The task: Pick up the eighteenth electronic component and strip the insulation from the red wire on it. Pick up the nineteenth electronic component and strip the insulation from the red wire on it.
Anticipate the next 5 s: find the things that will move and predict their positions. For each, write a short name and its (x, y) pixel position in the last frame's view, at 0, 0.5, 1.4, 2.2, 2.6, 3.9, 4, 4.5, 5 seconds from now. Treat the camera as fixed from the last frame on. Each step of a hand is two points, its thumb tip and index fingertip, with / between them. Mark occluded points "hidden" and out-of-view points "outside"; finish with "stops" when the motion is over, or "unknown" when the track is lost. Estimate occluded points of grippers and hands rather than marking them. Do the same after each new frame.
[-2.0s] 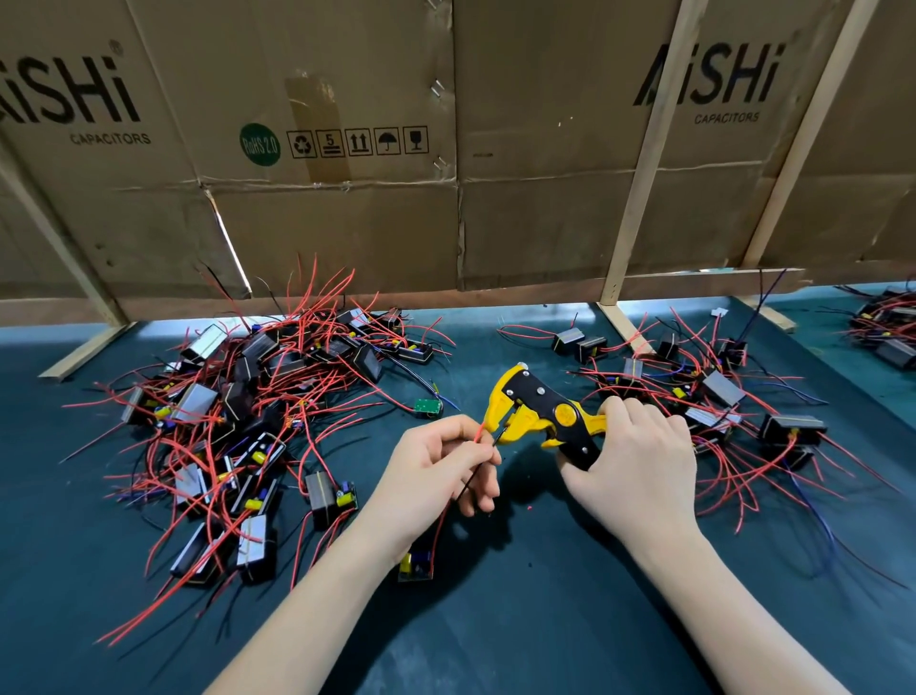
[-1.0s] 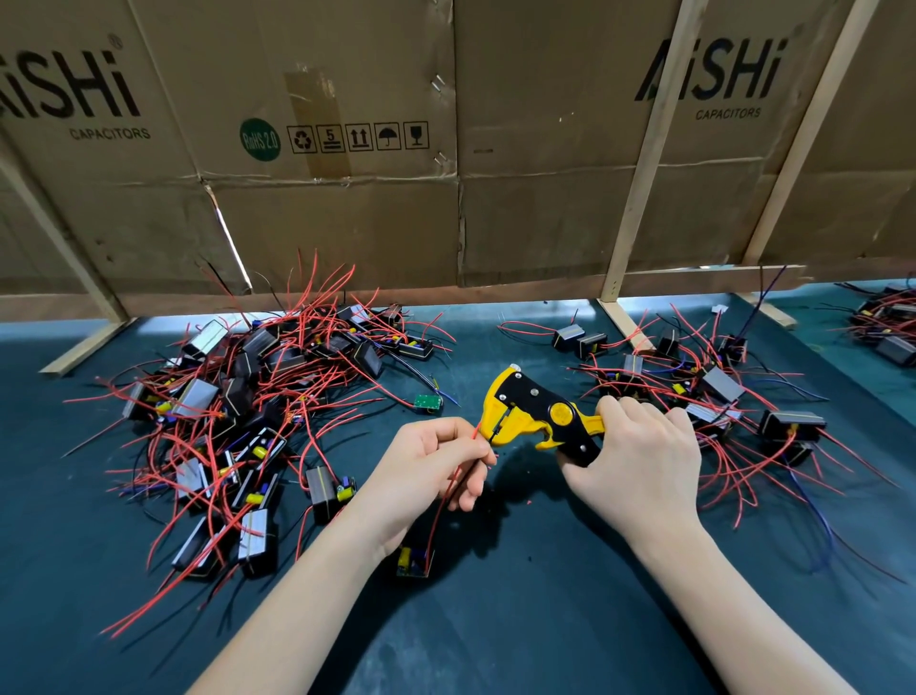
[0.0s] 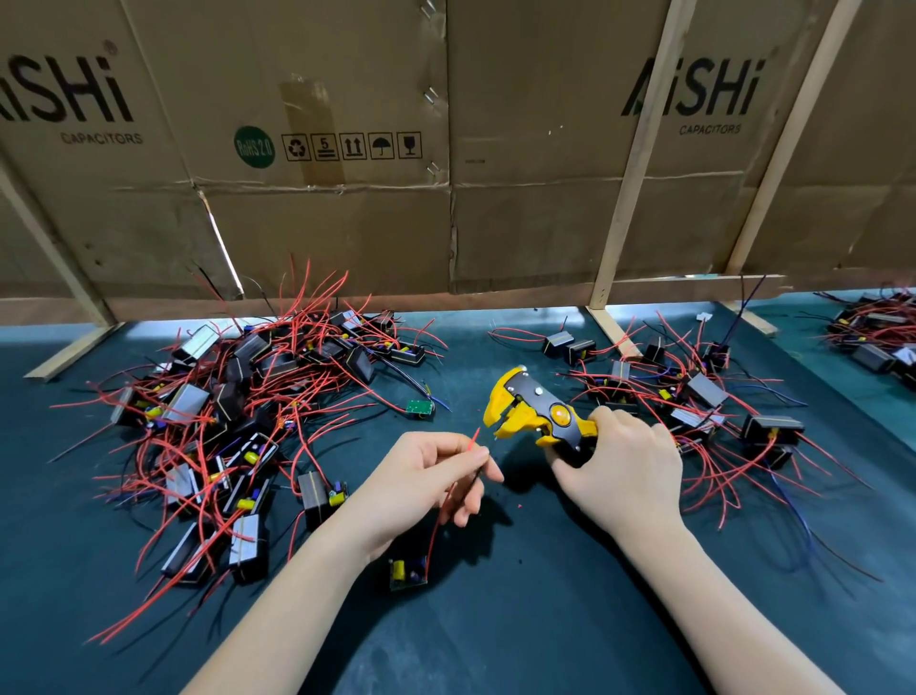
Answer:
yellow and black wire stripper: (547, 413) (537, 416) (534, 419) (534, 420) (528, 424) (552, 398) (569, 384) (617, 370) (595, 375)
black and silver box component with wires: (313, 497) (313, 497) (313, 497) (313, 497) (313, 497) (313, 497) (313, 497) (349, 499) (316, 391)
small black and yellow component with red wires: (336, 497) (336, 497) (336, 497) (336, 497) (336, 497) (336, 497) (336, 497) (375, 502) (382, 482)
left hand: (487, 451)/(500, 485) (486, 442)/(509, 480) (478, 452)/(506, 487) (477, 451)/(503, 490) (477, 455)/(500, 498) (429, 380)/(437, 375) (369, 375)/(362, 387) (380, 483)/(359, 475) (287, 342)/(306, 375)
right hand: (548, 451)/(595, 454) (547, 461)/(590, 446) (548, 447)/(589, 452) (548, 455)/(589, 453) (539, 459)/(586, 465) (535, 426)/(575, 431) (554, 406)/(575, 424) (595, 391)/(579, 399) (575, 394)/(572, 416)

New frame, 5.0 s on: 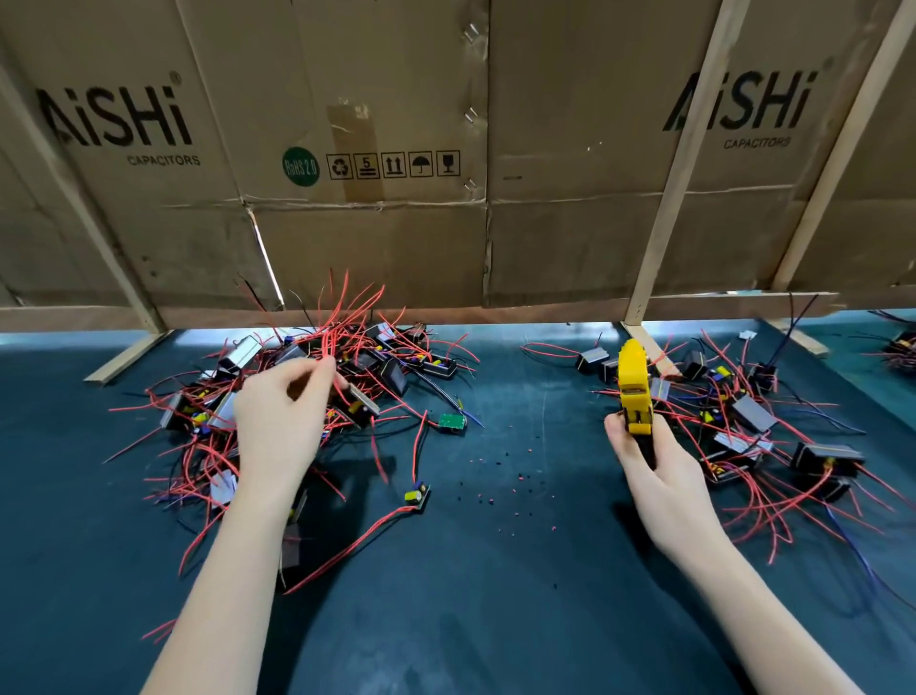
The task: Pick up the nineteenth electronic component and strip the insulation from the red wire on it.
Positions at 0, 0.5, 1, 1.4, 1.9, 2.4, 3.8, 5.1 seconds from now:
yellow and black wire stripper: (635, 397) (579, 429) (595, 422) (606, 418) (590, 432) (572, 448) (564, 450) (550, 453)
black and silver box component with wires: (356, 406) (484, 535) (495, 539) (477, 525) (469, 544) (467, 547) (456, 545) (458, 532)
left hand: (329, 355)/(345, 388) (473, 460)/(477, 436) (494, 505)/(511, 468) (523, 561)/(491, 519) (527, 493)/(522, 523) (522, 490)/(533, 519) (513, 490)/(506, 531) (512, 455)/(505, 485)
right hand: (615, 416)/(610, 438) (560, 464)/(597, 463) (587, 457)/(621, 451) (594, 452)/(627, 450) (595, 474)/(635, 458) (588, 491)/(623, 458) (582, 490)/(626, 477) (565, 505)/(589, 435)

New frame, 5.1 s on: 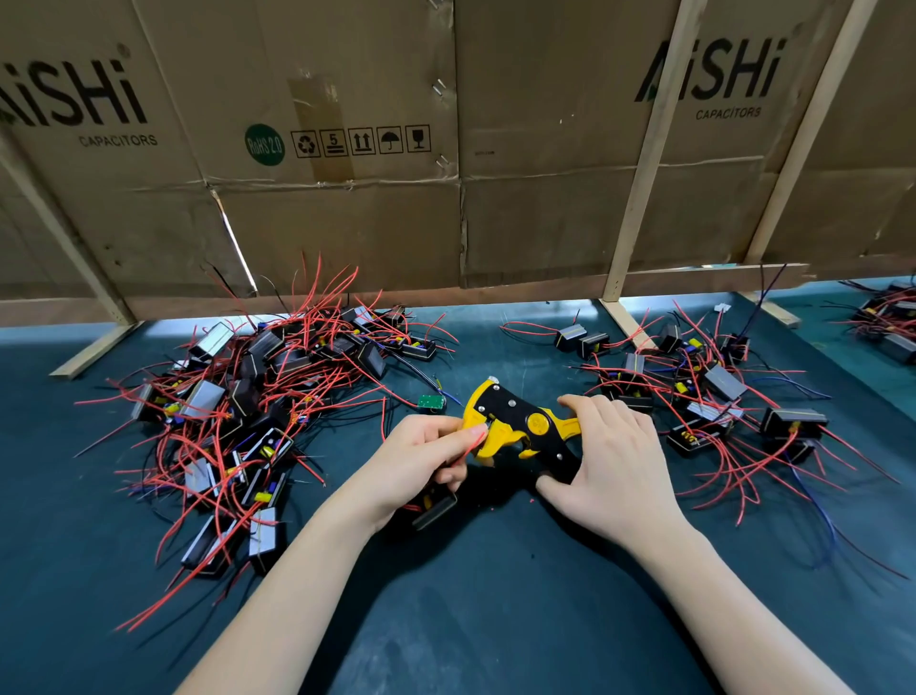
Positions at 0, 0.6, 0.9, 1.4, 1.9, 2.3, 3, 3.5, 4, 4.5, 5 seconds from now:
yellow and black wire stripper: (527, 427) (529, 407) (541, 403) (530, 413) (530, 408) (530, 408) (528, 412) (539, 395) (552, 395) (545, 403) (533, 411)
black and silver box component with wires: (432, 506) (436, 493) (438, 501) (425, 498) (424, 501) (424, 499) (420, 502) (411, 504) (403, 506) (402, 499) (416, 495)
left hand: (488, 430)/(481, 460) (476, 419)/(483, 444) (480, 454)/(492, 462) (475, 441)/(486, 472) (472, 440)/(484, 479) (471, 440)/(481, 479) (468, 442)/(478, 482) (470, 454)/(476, 492) (476, 462)/(471, 477) (462, 466)/(458, 466) (467, 449)/(463, 453)
right hand: (542, 477)/(565, 409) (560, 468)/(591, 409) (569, 463)/(601, 408) (569, 470)/(599, 416) (569, 456)/(597, 413) (569, 452)/(599, 418) (565, 456)/(602, 446) (569, 444)/(608, 441) (572, 443)/(605, 422) (570, 453)/(607, 425) (563, 463)/(600, 418)

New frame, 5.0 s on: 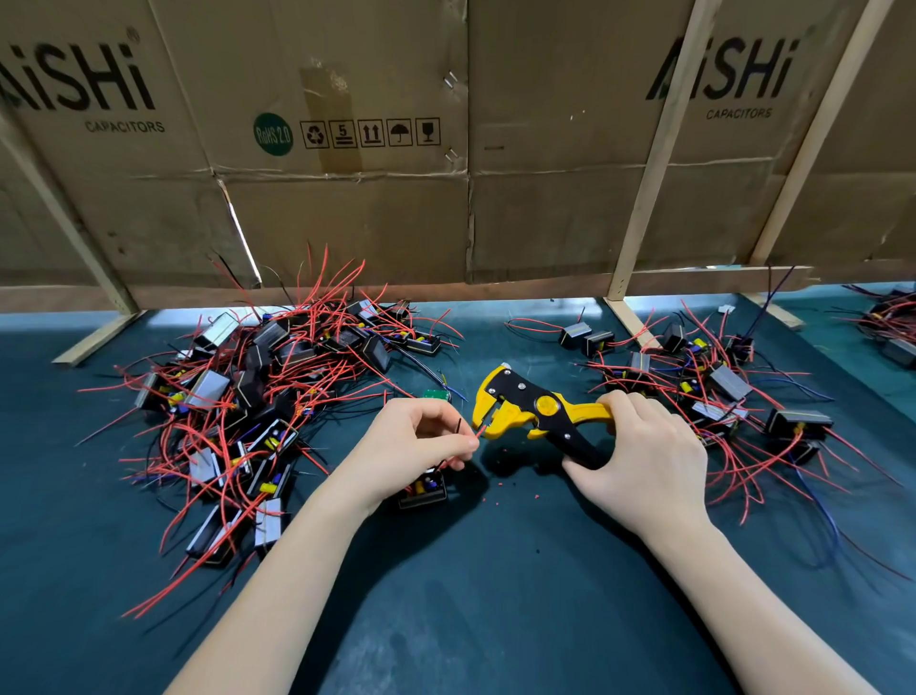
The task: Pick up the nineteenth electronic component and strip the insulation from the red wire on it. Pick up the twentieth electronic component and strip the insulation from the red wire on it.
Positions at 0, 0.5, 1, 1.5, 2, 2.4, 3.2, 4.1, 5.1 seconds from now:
yellow and black wire stripper: (538, 407) (535, 406) (533, 408) (543, 397) (553, 394) (549, 398) (547, 400) (679, 361) (570, 387)
black and silver box component with wires: (422, 489) (422, 490) (420, 490) (414, 491) (397, 495) (383, 498) (599, 410) hidden (684, 395)
left hand: (473, 444)/(470, 448) (470, 443)/(468, 447) (467, 445)/(466, 450) (462, 443)/(459, 448) (465, 436)/(464, 453) (475, 449)/(461, 453) (461, 395)/(465, 334) (410, 440)/(389, 430) (417, 390)/(423, 407)
right hand: (568, 460)/(606, 416) (566, 456)/(603, 420) (564, 449)/(601, 434) (567, 441)/(606, 432) (567, 440)/(608, 407) (566, 443)/(605, 416) (557, 444)/(596, 412) (648, 373)/(591, 384) (562, 436)/(589, 404)

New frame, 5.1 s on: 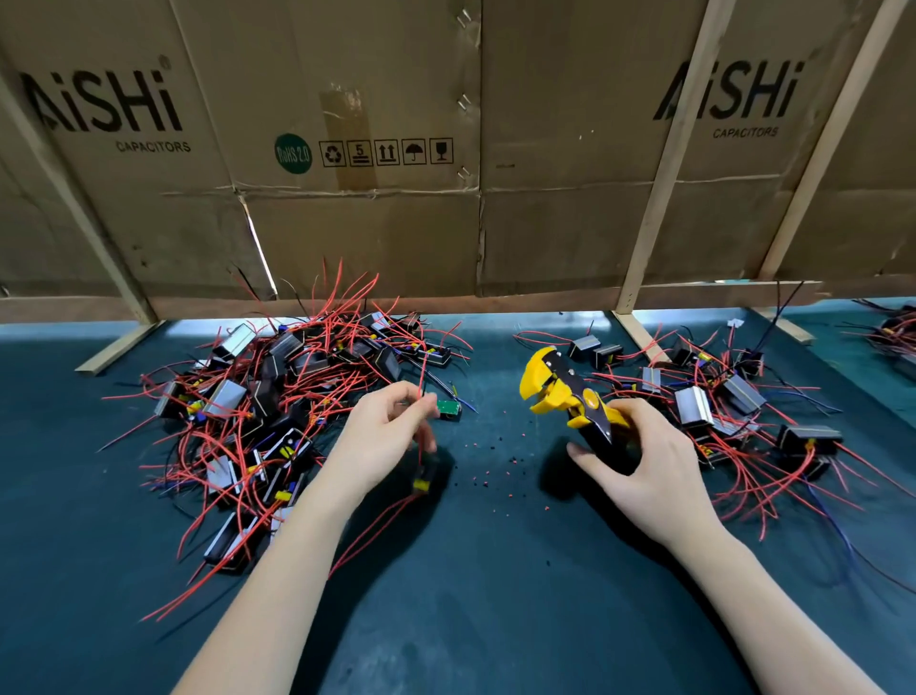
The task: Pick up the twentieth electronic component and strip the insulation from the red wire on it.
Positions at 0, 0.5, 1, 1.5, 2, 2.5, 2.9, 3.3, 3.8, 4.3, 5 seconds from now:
yellow and black wire stripper: (580, 400) (593, 390) (560, 407) (557, 408) (558, 409) (555, 413) (550, 419) (551, 417) (571, 406) stops
small black and yellow component with red wires: (424, 480) (423, 515) (429, 517) (432, 518) (431, 519) (429, 518) (428, 519) (424, 517) (414, 504) (420, 517) hidden
left hand: (429, 401)/(435, 418) (481, 421)/(479, 424) (488, 432)/(484, 431) (492, 429)/(486, 434) (492, 430)/(484, 436) (490, 433)/(482, 441) (491, 439)/(482, 444) (488, 439)/(484, 445) (480, 428)/(478, 432) (503, 437)/(522, 461) (550, 549)/(537, 515)
right hand: (573, 449)/(599, 417) (585, 432)/(619, 395) (571, 448)/(609, 415) (570, 450)/(607, 420) (571, 449)/(609, 424) (568, 454)/(605, 437) (571, 470)/(608, 461) (571, 472)/(609, 467) (570, 443)/(610, 429) stops

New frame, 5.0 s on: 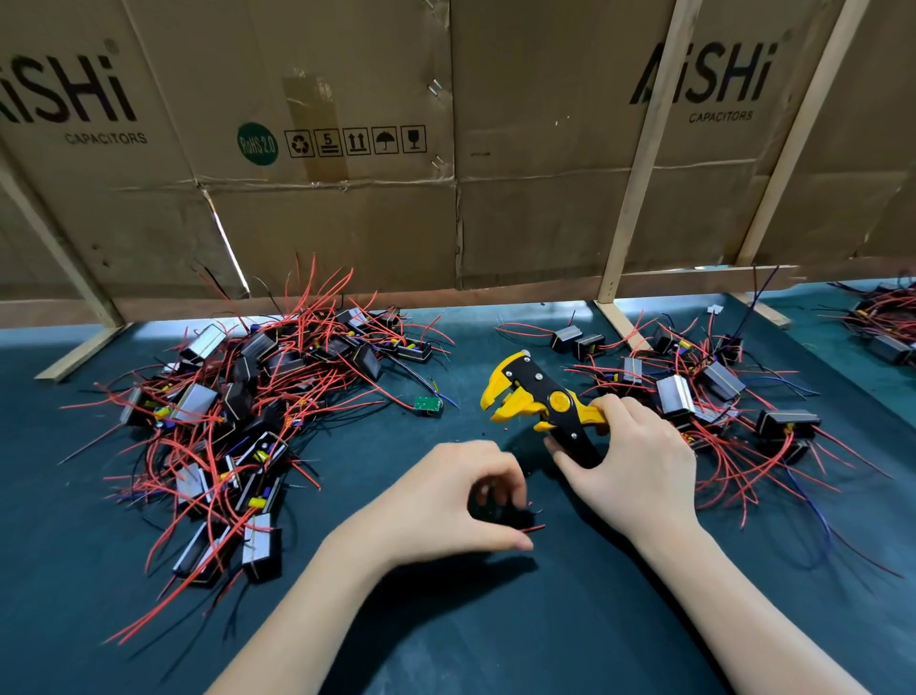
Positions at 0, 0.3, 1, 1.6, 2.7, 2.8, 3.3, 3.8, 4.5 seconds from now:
yellow and black wire stripper: (548, 401) (548, 402) (543, 403) (543, 403) (535, 413) (535, 414) (529, 417) (502, 412) (552, 385)
small black and yellow component with red wires: hidden hidden (422, 514) (421, 514) (423, 535) (423, 536) (421, 538) (393, 519) (403, 529)
left hand: (533, 546)/(520, 512) (523, 529)/(515, 524) (472, 425)/(482, 448) (462, 425)/(477, 443) (458, 438)/(476, 457) (460, 437)/(476, 457) (482, 419)/(483, 439) (455, 396)/(455, 432) (474, 461)/(486, 444)
right hand: (551, 441)/(593, 418) (550, 441)/(591, 419) (551, 446)/(592, 418) (551, 445)/(592, 428) (544, 463)/(585, 447) (544, 462)/(587, 447) (539, 458)/(580, 440) (528, 473)/(558, 387) (569, 454)/(604, 406)

